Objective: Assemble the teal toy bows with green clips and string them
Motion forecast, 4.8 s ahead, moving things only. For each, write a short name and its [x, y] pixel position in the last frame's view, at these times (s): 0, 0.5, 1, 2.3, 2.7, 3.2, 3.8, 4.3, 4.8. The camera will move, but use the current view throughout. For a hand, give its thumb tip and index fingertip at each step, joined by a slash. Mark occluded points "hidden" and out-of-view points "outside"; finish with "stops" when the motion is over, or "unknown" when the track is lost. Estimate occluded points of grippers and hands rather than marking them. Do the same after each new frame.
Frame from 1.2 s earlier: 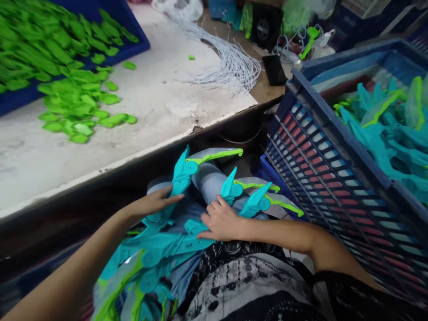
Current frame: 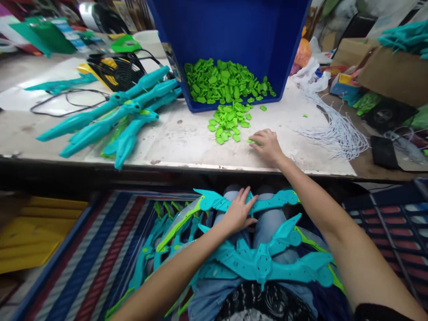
teal toy bow with green tips: [247, 203] [257, 201] [260, 202] [259, 202] [259, 202] [262, 199] [266, 206] [268, 210] [267, 206]
small green plastic clip: [251, 141] [266, 155] [276, 169] [259, 200] [258, 196] hidden hidden hidden hidden
small green plastic clip: [244, 139] [244, 139] [244, 139] [267, 152] [271, 164] [275, 161] [268, 205] [268, 209] [266, 209]
left hand: [253, 221]/[257, 197] [264, 219]/[262, 191] [257, 208]/[257, 186] [259, 218]/[260, 205] [256, 212]/[262, 198] [266, 198]/[260, 195] [270, 200]/[263, 202] [271, 204]/[266, 205] [271, 210]/[262, 205]
right hand: [251, 145]/[248, 141] [266, 155]/[264, 152] [273, 172]/[274, 169] [269, 165]/[265, 160] [273, 163]/[268, 160] [274, 166]/[273, 162] [271, 211]/[265, 205] [271, 216]/[266, 210] [267, 213]/[269, 193]

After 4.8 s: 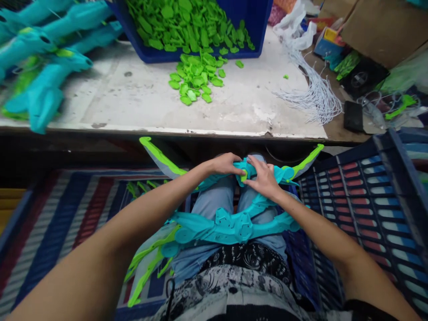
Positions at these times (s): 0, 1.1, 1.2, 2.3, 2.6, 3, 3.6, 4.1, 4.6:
teal toy bow with green tips: [243, 171] [230, 175] [232, 174] [229, 173] [229, 173] [228, 174] [228, 174] [221, 173] [227, 161]
small green plastic clip: [243, 176] [232, 170] [234, 171] [231, 171] [231, 171] [230, 171] [228, 171] hidden hidden
white bow string: hidden [315, 111] [316, 114] [331, 165] [324, 165] [319, 165] [245, 173] [219, 214] [220, 179]
left hand: [246, 174]/[238, 171] [241, 190]/[257, 183] [252, 191]/[263, 184] [305, 185]/[310, 187] [312, 186]/[312, 189] [305, 186]/[303, 187] [136, 141]/[137, 152] [183, 167]/[183, 170] [104, 148]/[109, 155]
right hand: [243, 178]/[245, 159] [315, 120]/[311, 115] [316, 118]/[311, 117] [324, 184]/[319, 184] [322, 184]/[316, 184] [314, 185]/[318, 178] [317, 180]/[319, 172] [211, 181]/[198, 171] [222, 164]/[210, 158]

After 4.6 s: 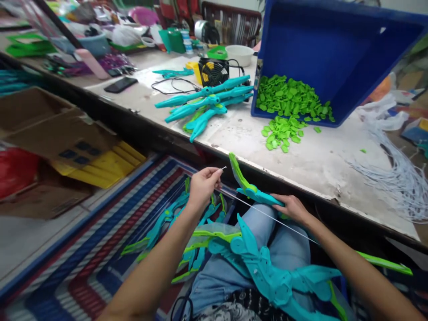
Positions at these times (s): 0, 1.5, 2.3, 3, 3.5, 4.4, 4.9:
teal toy bow with green tips: [281, 205] [277, 213] [282, 220] [296, 244] [296, 252] [300, 249] [304, 255]
white bow string: [288, 227] [291, 229] [262, 178] [332, 319] outside outside outside
left hand: [225, 169]/[223, 172] [238, 165]/[233, 165] [257, 197]/[260, 192] [258, 191]/[253, 193] [256, 215]/[250, 219] [260, 216]/[255, 216] [260, 213]/[256, 215]
right hand: [275, 205]/[267, 195] [241, 168]/[237, 165] [272, 148]/[271, 151] [260, 209]/[256, 211] [253, 222]/[249, 224] [261, 215]/[256, 219] [260, 216]/[252, 211]

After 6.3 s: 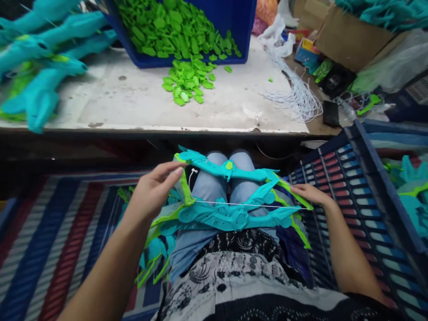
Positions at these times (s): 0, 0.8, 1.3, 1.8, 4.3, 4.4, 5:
teal toy bow with green tips: [229, 169] [213, 161] [163, 96] outside hidden hidden outside
teal toy bow with green tips: hidden hidden hidden hidden [414, 230] outside [308, 191]
teal toy bow with green tips: [221, 210] [221, 210] [221, 210] [221, 210] [221, 210] [221, 210] [237, 208]
teal toy bow with green tips: [237, 218] [237, 218] [237, 218] [237, 218] [237, 218] [237, 218] [246, 215]
small green plastic clip: [229, 165] [212, 161] [163, 107] outside hidden hidden hidden
white bow string: [247, 205] [262, 198] [213, 139] hidden hidden hidden hidden
left hand: [188, 170]/[189, 165] [207, 168]/[205, 158] unknown
right hand: [288, 186]/[292, 192] [310, 179]/[307, 172] [261, 135]/[263, 108] [184, 38]/[215, 70] [401, 226]/[413, 225] [418, 216]/outside unknown

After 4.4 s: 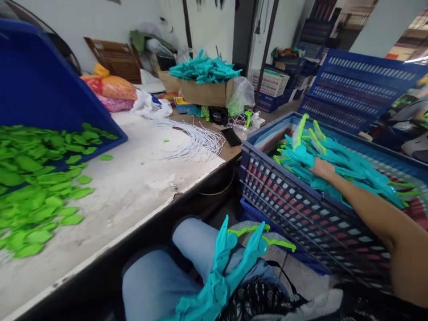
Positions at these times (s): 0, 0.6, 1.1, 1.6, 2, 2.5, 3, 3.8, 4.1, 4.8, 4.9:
teal toy bow with green tips: [318, 166] [251, 209] [157, 270] [160, 266] [160, 260] [164, 255] [160, 263] [161, 264] [160, 263] [168, 257] [165, 257]
teal toy bow with green tips: [214, 281] [218, 272] [202, 308] outside stops
teal toy bow with green tips: [221, 295] [223, 285] [216, 304] [214, 296] stops
small green plastic clip: hidden hidden hidden hidden [103, 216] [135, 209] [157, 263] [163, 262] hidden hidden hidden
small green plastic clip: hidden hidden hidden hidden hidden hidden hidden hidden [28, 237] [140, 205] [140, 221]

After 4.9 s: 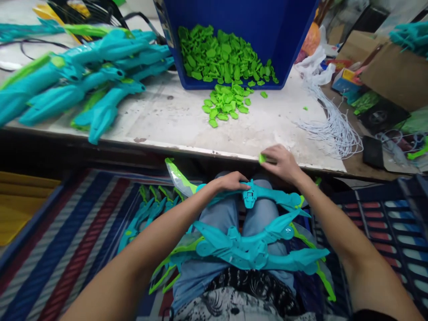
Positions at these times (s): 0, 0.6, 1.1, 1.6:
small green plastic clip: [262, 159] [250, 198] [246, 201] [242, 202]
left hand: [250, 189]/[250, 189] [251, 195]/[250, 187] [249, 197]/[246, 190] [249, 200]/[242, 194]
right hand: [261, 165]/[258, 158] [249, 200]/[248, 194] [244, 202]/[247, 184] [241, 206]/[246, 187]

